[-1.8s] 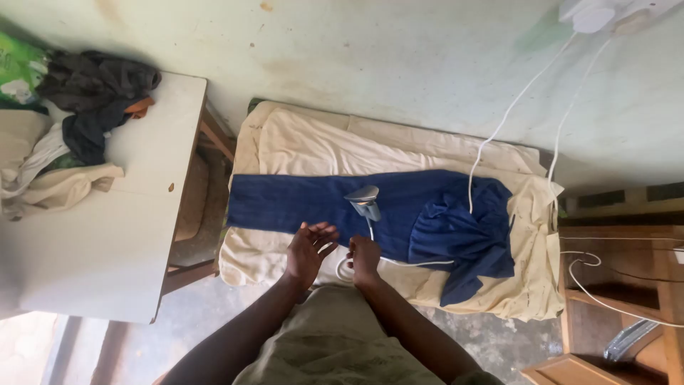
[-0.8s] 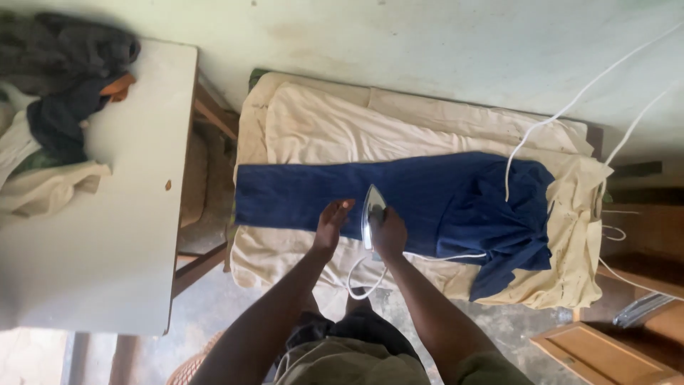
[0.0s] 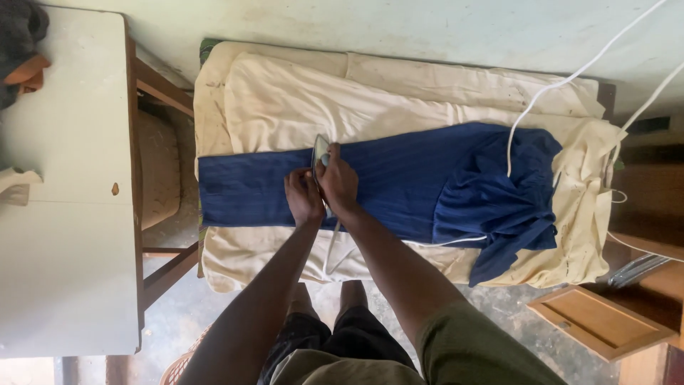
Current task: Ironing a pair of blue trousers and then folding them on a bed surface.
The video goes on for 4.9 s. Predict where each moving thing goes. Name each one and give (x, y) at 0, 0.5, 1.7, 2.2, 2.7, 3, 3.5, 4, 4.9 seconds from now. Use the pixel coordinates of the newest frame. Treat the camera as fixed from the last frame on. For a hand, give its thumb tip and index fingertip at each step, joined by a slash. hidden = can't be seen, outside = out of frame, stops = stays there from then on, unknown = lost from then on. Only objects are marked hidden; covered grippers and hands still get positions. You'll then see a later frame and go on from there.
grey and silver electric iron: (323, 173) (341, 220) (409, 213) (418, 205) (421, 194) (431, 185) (430, 192) (422, 209) (458, 195)
left hand: (308, 172)/(309, 171) (323, 196)/(321, 182) (346, 205)/(335, 174) (345, 208)/(335, 177) (343, 209)/(337, 179) (349, 207)/(345, 179) (425, 145)/(423, 144) (438, 144)/(437, 151) (485, 156)/(490, 149)
right hand: (317, 159)/(330, 152) (341, 204)/(348, 195) (419, 199)/(428, 194) (430, 193)/(437, 183) (432, 182)/(440, 176) (441, 176)/(446, 171) (443, 181)/(446, 176) (435, 204)/(439, 198) (469, 187)/(472, 184)

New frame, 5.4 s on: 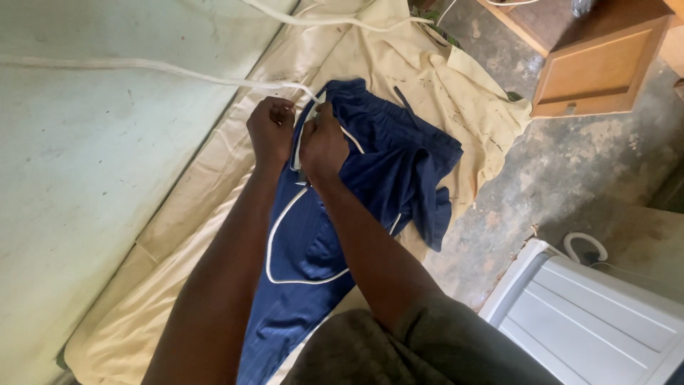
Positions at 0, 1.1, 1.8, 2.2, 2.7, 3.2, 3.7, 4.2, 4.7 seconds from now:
grey and silver electric iron: (307, 137) (292, 220) (288, 265) (277, 230) (265, 266) (265, 277) (255, 310) (238, 329) (222, 363)
left hand: (290, 109)/(290, 106) (257, 195)/(245, 185) (246, 264)/(248, 256) (278, 276)/(249, 261) (259, 283)/(243, 267) (247, 302)/(220, 299) (234, 340)/(206, 347) (201, 368)/(182, 364) outside/(171, 376)
right hand: (312, 120)/(317, 111) (286, 218)/(284, 205) (281, 270)/(279, 255) (269, 221)/(264, 210) (249, 261)/(250, 252) (244, 274)/(240, 266) (236, 310)/(231, 304) (222, 333)/(217, 325) (213, 367)/(205, 358)

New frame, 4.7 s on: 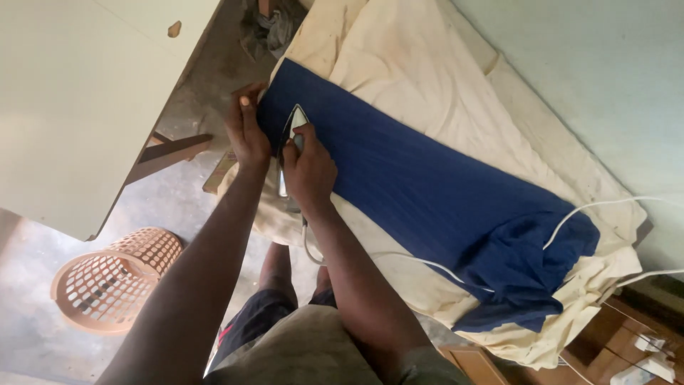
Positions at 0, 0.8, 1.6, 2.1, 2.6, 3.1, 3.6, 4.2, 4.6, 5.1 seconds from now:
grey and silver electric iron: (294, 150) (382, 164) (424, 249) (442, 272) (453, 274) (467, 275) (461, 256) (457, 248) (421, 269) (432, 298)
blue trousers: (422, 187) (422, 187) (422, 187) (422, 187) (422, 187) (452, 233) (435, 207) (511, 280) (489, 250) (462, 215)
left hand: (242, 101)/(258, 89) (358, 145)/(352, 104) (370, 157)/(365, 123) (431, 233)/(445, 210) (490, 253)/(494, 251) (496, 360)/(513, 363) (465, 342)/(478, 340) (565, 358)/(588, 327) (461, 227)/(488, 219) (332, 121)/(342, 106)
right hand: (288, 141)/(295, 130) (393, 146)/(400, 142) (445, 243)/(451, 240) (457, 265)/(463, 263) (462, 269)/(471, 266) (470, 272)/(478, 266) (450, 261)/(457, 253) (439, 264)/(450, 257) (406, 276)/(416, 259) (433, 308)/(433, 288)

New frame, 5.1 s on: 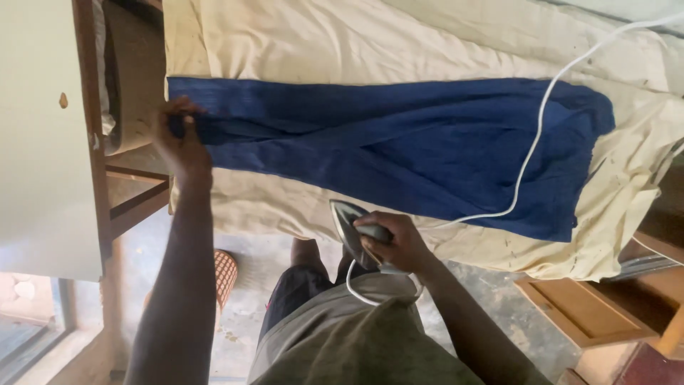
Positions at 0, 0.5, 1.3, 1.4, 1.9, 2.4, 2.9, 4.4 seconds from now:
grey and silver electric iron: (359, 232) (461, 152) (366, 102) (362, 97) (331, 114) (293, 110) (268, 121) (281, 120)
blue trousers: (395, 139) (378, 130) (345, 114) (340, 112) (391, 123) (368, 113) (363, 123) (367, 119)
left hand: (192, 117)/(186, 101) (221, 111)/(169, 74) (177, 105)/(133, 76) (174, 113)/(136, 77) (201, 92)/(172, 85) (212, 86)/(144, 46) (208, 112)/(137, 64) (201, 132)/(156, 66)
right hand: (363, 241)/(358, 223) (466, 139)/(471, 126) (368, 84)/(374, 72) (364, 78)/(370, 66) (324, 103)/(328, 89) (285, 103)/(286, 86) (260, 113)/(260, 98) (273, 109)/(271, 93)

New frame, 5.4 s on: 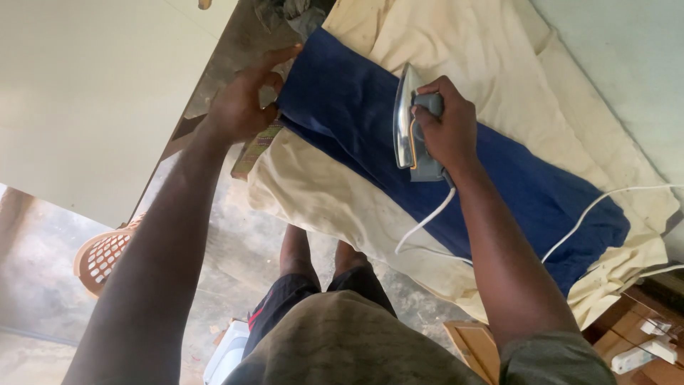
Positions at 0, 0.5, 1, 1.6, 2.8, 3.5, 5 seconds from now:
grey and silver electric iron: (417, 124) (417, 127) (379, 144) (404, 157) (329, 85) (439, 141) (469, 275)
blue trousers: (449, 171) (458, 170) (463, 167) (459, 176) (457, 165) stops
left hand: (288, 110)/(297, 49) (278, 118)/(299, 105) (312, 65)/(319, 42) (328, 42)/(331, 40) (283, 29)/(274, 16) (381, 83)/(361, 32) (551, 215)/(563, 210)
right hand: (415, 107)/(424, 93) (413, 109)/(421, 94) (379, 135)/(383, 122) (411, 145)/(418, 136) (328, 66)/(340, 54) (450, 126)/(472, 122) (550, 264)/(577, 275)

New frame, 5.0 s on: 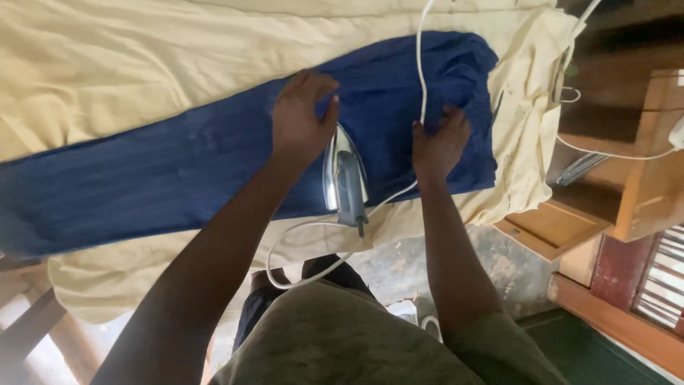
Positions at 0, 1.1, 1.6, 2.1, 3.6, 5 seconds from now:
grey and silver electric iron: (345, 176) (345, 176) (345, 176) (345, 176) (453, 158) (445, 154)
blue trousers: (283, 160) (343, 117) (319, 86) (334, 136) (334, 136) (322, 127)
right hand: (418, 121)/(441, 113) (497, 92)/(512, 88) (473, 177)/(491, 177) (484, 161)/(497, 159) (470, 134)/(494, 127) (455, 137)/(476, 133)

